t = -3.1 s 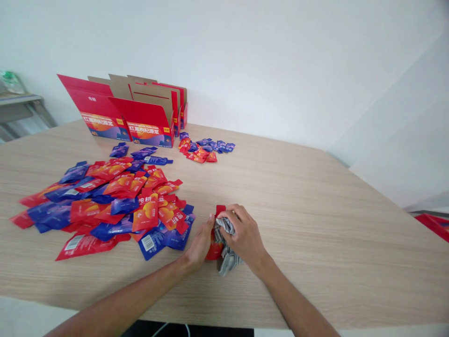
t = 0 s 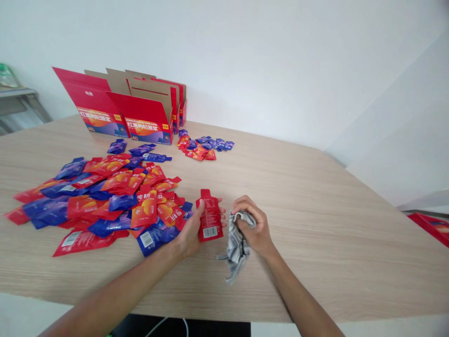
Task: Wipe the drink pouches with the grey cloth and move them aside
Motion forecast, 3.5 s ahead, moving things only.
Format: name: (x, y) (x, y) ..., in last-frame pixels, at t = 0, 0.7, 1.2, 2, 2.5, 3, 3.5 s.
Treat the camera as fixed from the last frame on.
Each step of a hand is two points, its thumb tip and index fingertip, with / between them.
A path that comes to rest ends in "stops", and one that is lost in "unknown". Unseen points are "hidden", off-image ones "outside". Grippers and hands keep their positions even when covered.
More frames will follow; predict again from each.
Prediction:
grey striped cloth: (237, 245) (229, 239) (228, 241) (227, 242) (223, 250) (232, 235) (227, 245)
red drink pouch: (209, 217) (219, 234) (216, 227) (214, 225) (212, 219) (218, 231) (213, 222)
left hand: (206, 199)/(220, 200) (224, 218)/(228, 223) (218, 212)/(228, 216) (211, 208)/(225, 209) (210, 206)/(221, 207) (220, 216)/(232, 219) (215, 209)/(225, 206)
right hand: (235, 216)/(233, 217) (227, 216)/(221, 213) (223, 219)/(217, 216) (222, 221)/(217, 218) (212, 235)/(209, 232) (230, 216)/(223, 213) (218, 227)/(214, 223)

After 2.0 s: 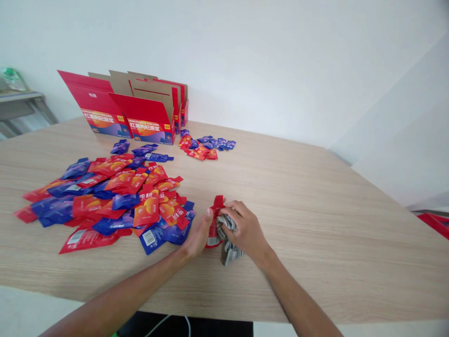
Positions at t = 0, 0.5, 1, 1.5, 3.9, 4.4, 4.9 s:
grey striped cloth: (229, 241) (225, 249) (234, 234) (228, 244) (229, 241) (229, 236) (232, 238)
left hand: (212, 207)/(226, 208) (211, 205)/(223, 206) (221, 215)/(234, 218) (216, 207)/(227, 205) (185, 152)/(181, 148) (188, 147)/(183, 144) (182, 147)/(176, 144)
right hand: (223, 220)/(218, 217) (214, 234)/(210, 231) (231, 215)/(224, 212) (220, 226)/(216, 222) (218, 227)/(217, 219) (220, 227)/(220, 217) (223, 223)/(219, 216)

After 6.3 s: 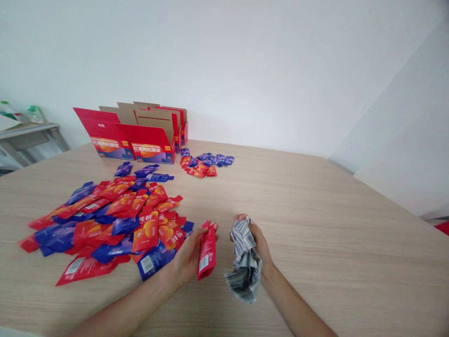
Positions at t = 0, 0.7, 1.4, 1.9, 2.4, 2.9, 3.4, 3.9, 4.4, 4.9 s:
grey striped cloth: (244, 261) (228, 280) (228, 283) (229, 293) (229, 290) (230, 281) (229, 272) (227, 290) (227, 284) (227, 288)
red drink pouch: (207, 251) (213, 271) (214, 270) (210, 260) (209, 259) (215, 267) (215, 267) (207, 253) (210, 260) (197, 243)
left hand: (209, 229)/(211, 222) (212, 236)/(225, 248) (212, 234)/(223, 241) (207, 228)/(221, 231) (207, 229)/(222, 230) (210, 233)/(224, 238) (212, 233)/(224, 240) (202, 224)/(216, 222) (206, 228)/(220, 230) (192, 218)/(198, 210)
right hand: (244, 222)/(240, 222) (219, 265)/(214, 260) (213, 256)/(210, 250) (207, 271)/(206, 261) (209, 278)/(207, 266) (213, 261)/(210, 254) (218, 250)/(215, 245) (208, 278)/(206, 267) (211, 267)/(208, 260) (209, 275)/(207, 265)

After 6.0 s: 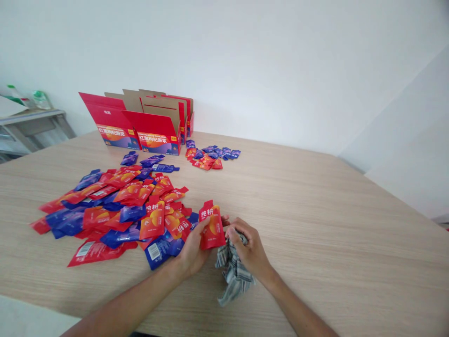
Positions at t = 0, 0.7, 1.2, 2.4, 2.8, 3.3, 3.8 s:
grey striped cloth: (234, 269) (223, 281) (232, 256) (223, 277) (233, 254) (225, 269) (235, 248)
red drink pouch: (211, 227) (214, 230) (222, 242) (214, 228) (221, 241) (217, 231) (203, 217)
left hand: (212, 218)/(222, 219) (208, 220)/(223, 232) (220, 230)/(233, 236) (208, 221)/(221, 234) (217, 229)/(230, 231) (210, 225)/(221, 227) (190, 215)/(195, 202)
right hand: (230, 227)/(228, 241) (213, 262)/(209, 251) (232, 233)/(226, 229) (212, 263)/(208, 259) (231, 235)/(225, 233) (218, 253)/(213, 250) (235, 229)/(230, 226)

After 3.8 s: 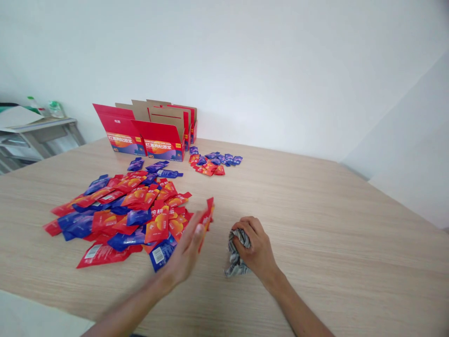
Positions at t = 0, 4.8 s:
grey striped cloth: (237, 253) (229, 271)
left hand: (195, 219)/(199, 206) (221, 241)/(222, 244)
right hand: (238, 233)/(233, 230) (224, 249)/(221, 245)

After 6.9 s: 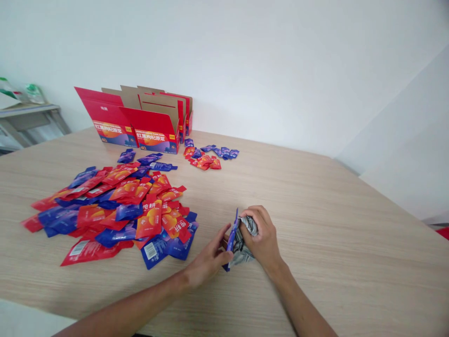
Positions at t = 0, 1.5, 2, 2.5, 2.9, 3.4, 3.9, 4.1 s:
grey striped cloth: (243, 242) (235, 250) (225, 270) (235, 253) (229, 265) (224, 271) (237, 247) (239, 243)
blue drink pouch: (232, 241) (222, 244) (218, 234) (222, 247) (218, 239) (215, 229) (220, 241) (209, 228)
left hand: (234, 253)/(235, 224) (220, 225)/(231, 233) (212, 219)/(223, 234) (221, 225)/(234, 234) (216, 220)/(227, 232) (208, 216)/(226, 226) (215, 220)/(229, 225) (209, 210)/(219, 215)
right hand: (244, 219)/(241, 218) (229, 228)/(226, 227) (213, 254)/(210, 250) (229, 231)/(225, 231) (218, 244)/(216, 241) (212, 257)/(208, 252) (235, 224)/(231, 222) (238, 222)/(234, 220)

